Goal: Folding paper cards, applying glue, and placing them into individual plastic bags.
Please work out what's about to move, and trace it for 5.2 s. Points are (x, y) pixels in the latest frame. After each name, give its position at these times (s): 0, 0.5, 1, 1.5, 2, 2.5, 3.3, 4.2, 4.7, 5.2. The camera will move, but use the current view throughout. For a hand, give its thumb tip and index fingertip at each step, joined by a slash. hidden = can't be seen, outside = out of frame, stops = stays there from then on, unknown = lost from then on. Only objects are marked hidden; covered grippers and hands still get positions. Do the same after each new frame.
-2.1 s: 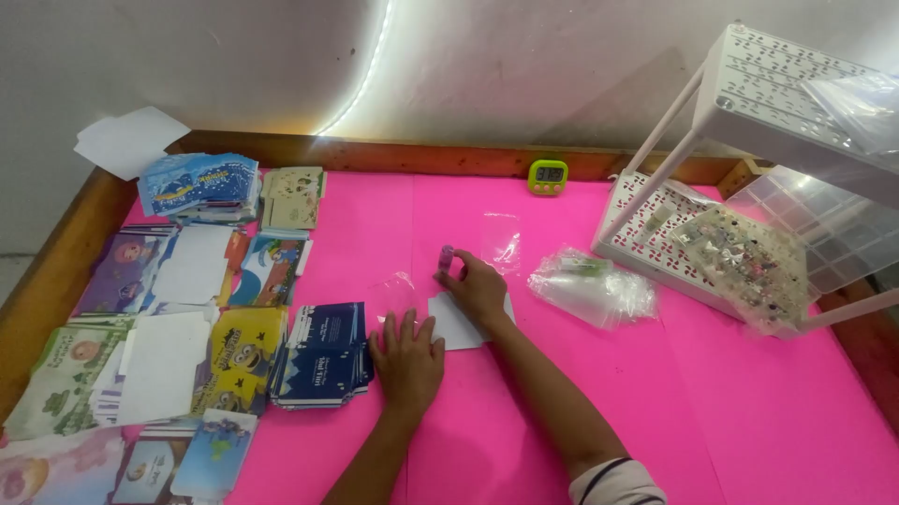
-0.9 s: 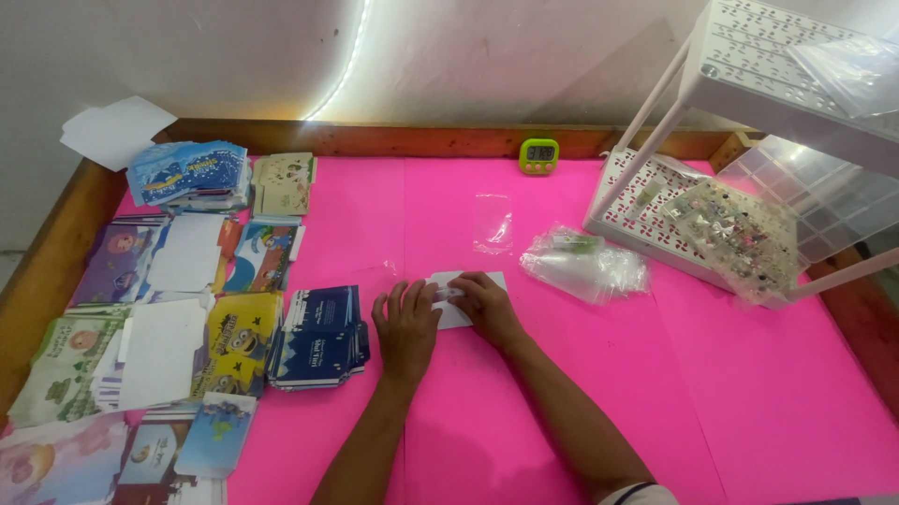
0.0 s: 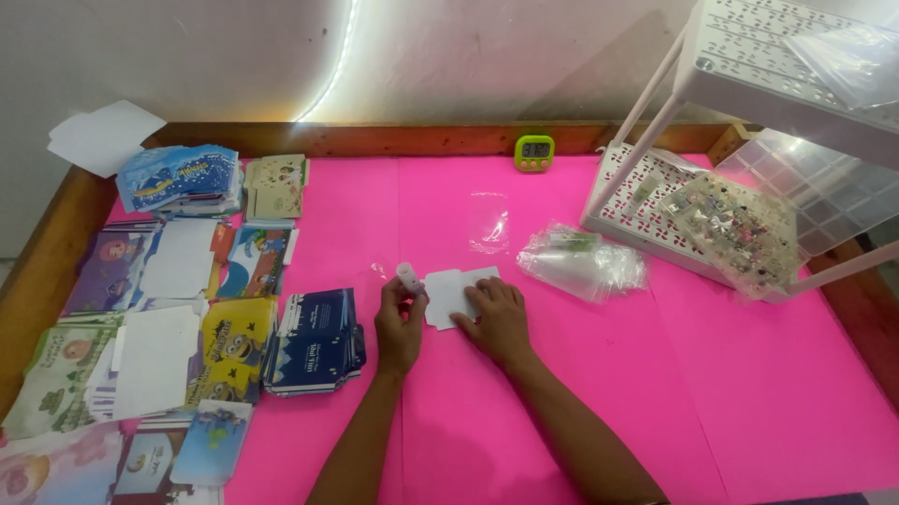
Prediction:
purple and white glue stick: (409, 279) (421, 293) (430, 306) (427, 292) (427, 283) (424, 272) (453, 292) (474, 303) (459, 305) (448, 309)
left hand: (420, 296)/(410, 280) (428, 307)/(418, 290) (433, 317)/(427, 297) (429, 307)/(424, 283) (429, 297)/(425, 276) (427, 288)/(421, 265) (460, 305)/(451, 284) (472, 316)/(472, 295) (454, 320)/(460, 300) (447, 321)/(450, 304)
right hand: (455, 313)/(467, 292) (454, 312)/(466, 289) (454, 312)/(466, 290) (455, 313)/(466, 290) (454, 313)/(466, 290) (454, 312)/(466, 290) (478, 297)/(467, 290) stops

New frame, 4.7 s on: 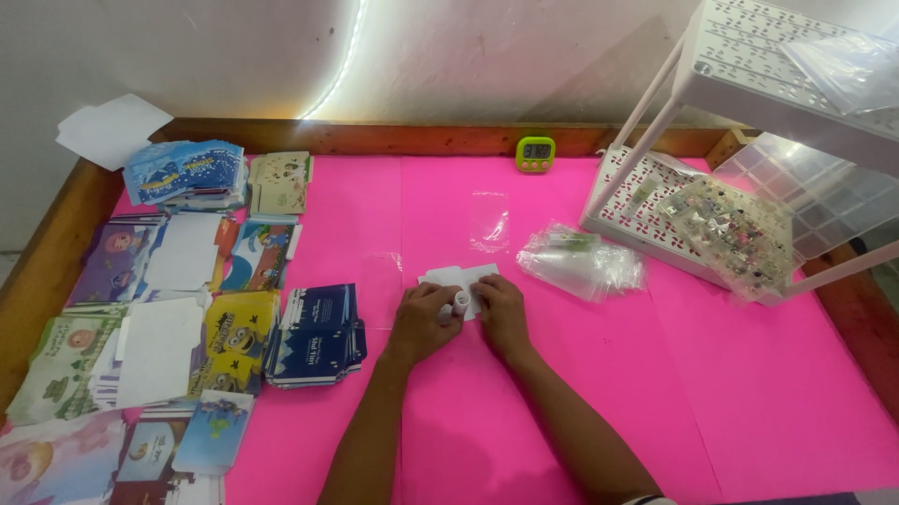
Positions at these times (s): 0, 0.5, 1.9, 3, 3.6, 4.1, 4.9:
purple and white glue stick: (459, 302) (448, 305) (396, 270) (407, 264) (440, 269) (440, 269) (417, 244)
left hand: (454, 315)/(460, 295) (447, 316)/(451, 299) (409, 277)/(399, 267) (412, 280)/(400, 259) (488, 337)/(476, 310) (456, 319)/(450, 311) (415, 261)/(404, 240)
right hand: (478, 293)/(470, 289) (480, 293)/(471, 286) (452, 312)/(474, 285) (463, 301)/(473, 284) stops

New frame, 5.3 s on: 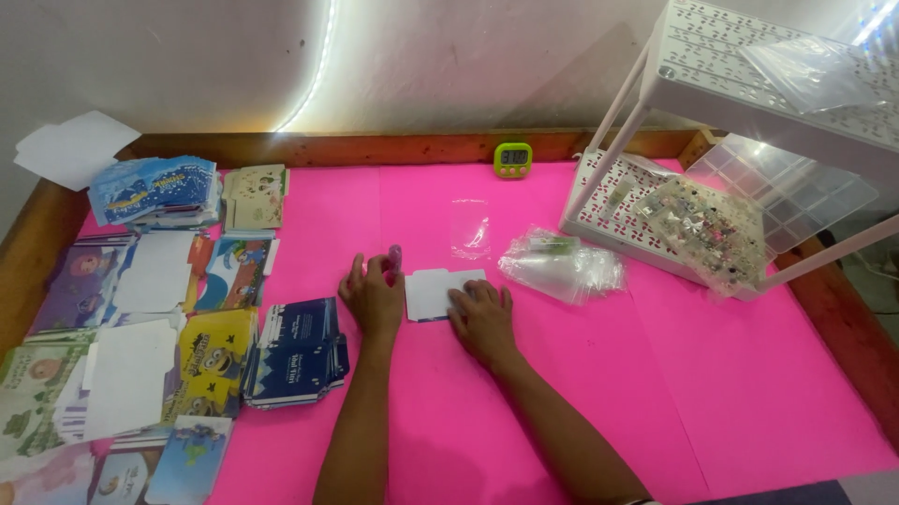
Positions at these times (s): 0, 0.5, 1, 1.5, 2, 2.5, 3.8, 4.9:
left hand: (398, 277)/(387, 262) (396, 277)/(384, 258) (398, 282)/(384, 255) (382, 291)/(383, 273) (403, 319)/(406, 306) (406, 319)/(409, 305) (416, 316)/(424, 308) (408, 319)/(419, 278)
right hand: (452, 310)/(450, 293) (445, 311)/(450, 294) (446, 312)/(451, 294) (446, 312)/(452, 294) (447, 312)/(450, 295) (441, 322)/(432, 322) stops

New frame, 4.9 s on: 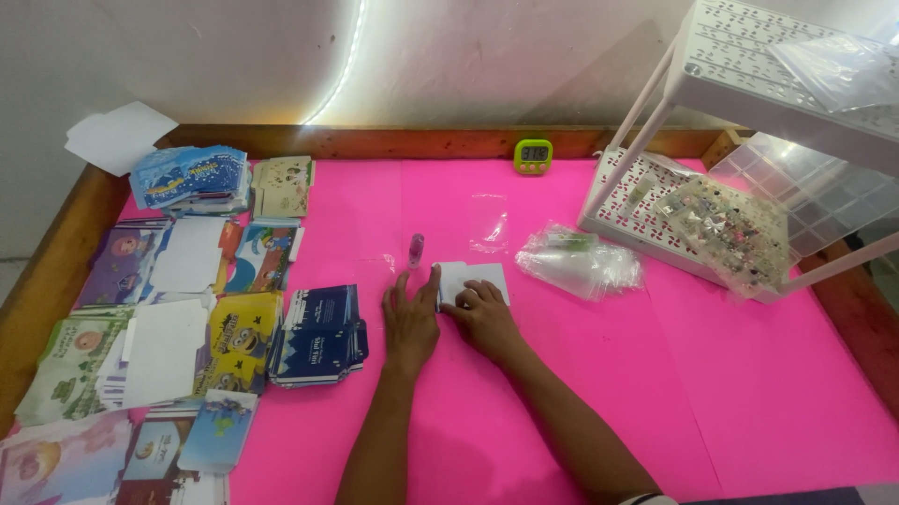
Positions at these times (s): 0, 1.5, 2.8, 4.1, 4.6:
navy and white paper envelope card: (469, 286) (466, 283) (465, 283) (452, 283) (450, 285)
left hand: (424, 307)/(436, 268) (448, 303)/(454, 293) (441, 312)/(464, 302) (443, 310)/(440, 275) (435, 307)/(440, 286)
right hand: (458, 313)/(444, 308) (488, 294)/(496, 261) (482, 292)/(500, 261) (477, 299)/(468, 278) (462, 305)/(452, 298)

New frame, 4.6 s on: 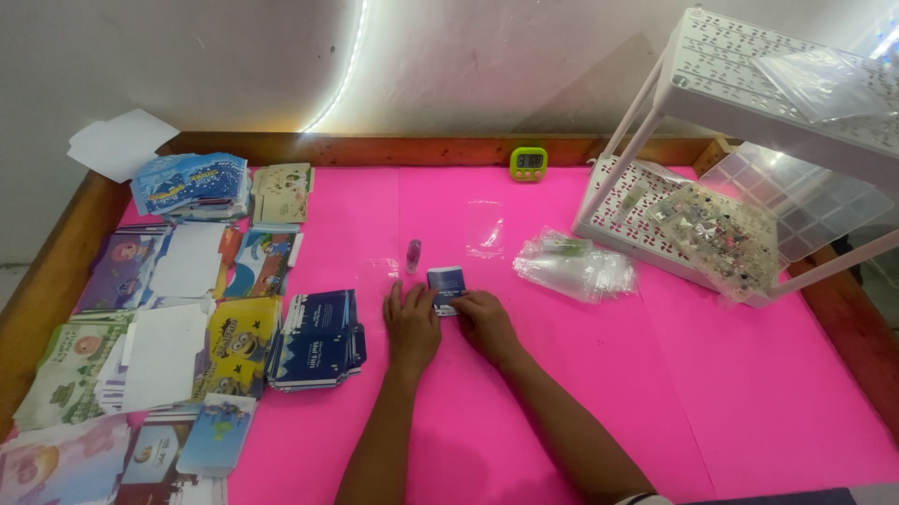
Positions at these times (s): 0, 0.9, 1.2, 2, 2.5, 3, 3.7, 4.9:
navy and white paper envelope card: (447, 290) (444, 290) (445, 290) (449, 290) (447, 290) (454, 284) (471, 288) (455, 296)
small clear plastic bag: (378, 282) (378, 282) (378, 282) (378, 282) (378, 282) (378, 282) (382, 293) (447, 315)
left hand: (432, 312)/(437, 291) (438, 310)/(441, 302) (437, 311)/(439, 299) (440, 314)/(442, 300) (462, 310)/(448, 284) (436, 303)/(430, 285) (403, 310)/(397, 300) (453, 311)/(450, 314)
right hand: (459, 310)/(449, 303) (464, 310)/(454, 290) (465, 304)/(466, 269) (461, 302)/(462, 277) (469, 310)/(459, 283) (466, 301)/(482, 265) (477, 297)/(475, 287) (476, 282)/(465, 285)

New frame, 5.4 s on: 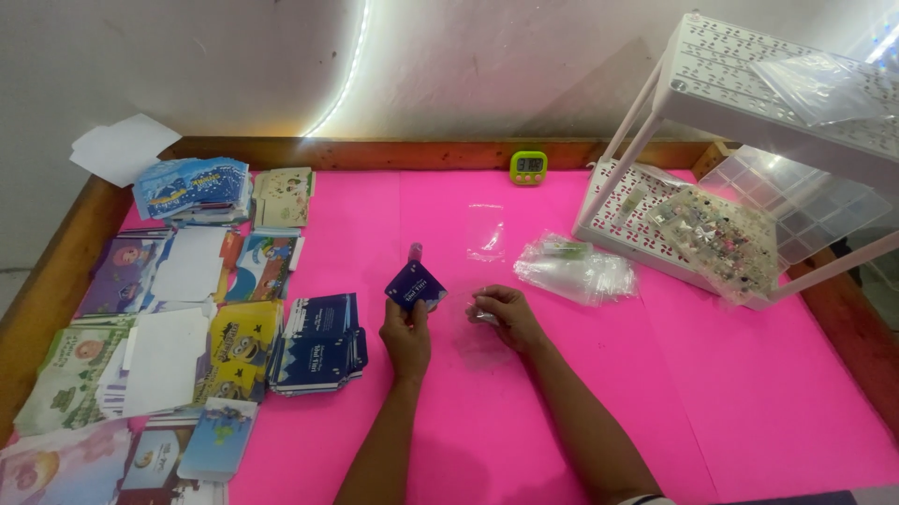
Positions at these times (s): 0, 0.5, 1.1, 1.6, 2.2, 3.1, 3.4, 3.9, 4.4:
navy and white paper envelope card: (416, 288) (426, 291) (438, 297) (437, 299) (436, 303) (430, 307) (430, 307) (430, 305) (428, 299)
small clear plastic bag: (482, 331) (472, 339) (475, 340) (475, 341) (475, 344) (482, 354) (477, 353) (474, 353) (471, 344)
left hand: (418, 301)/(415, 298) (430, 303)/(429, 304) (440, 305)/(438, 306) (428, 308)/(433, 308) (430, 309)/(437, 313) (441, 308)/(435, 306) (443, 308)/(433, 301) (443, 312)/(423, 279) (446, 311)/(409, 270)
right hand: (475, 299)/(474, 293) (460, 319)/(458, 313) (460, 306)/(460, 300) (465, 302)/(467, 290) (463, 308)/(463, 299) (459, 321)/(458, 310) (461, 320)/(459, 298) (454, 321)/(453, 305) (460, 323)/(451, 307)

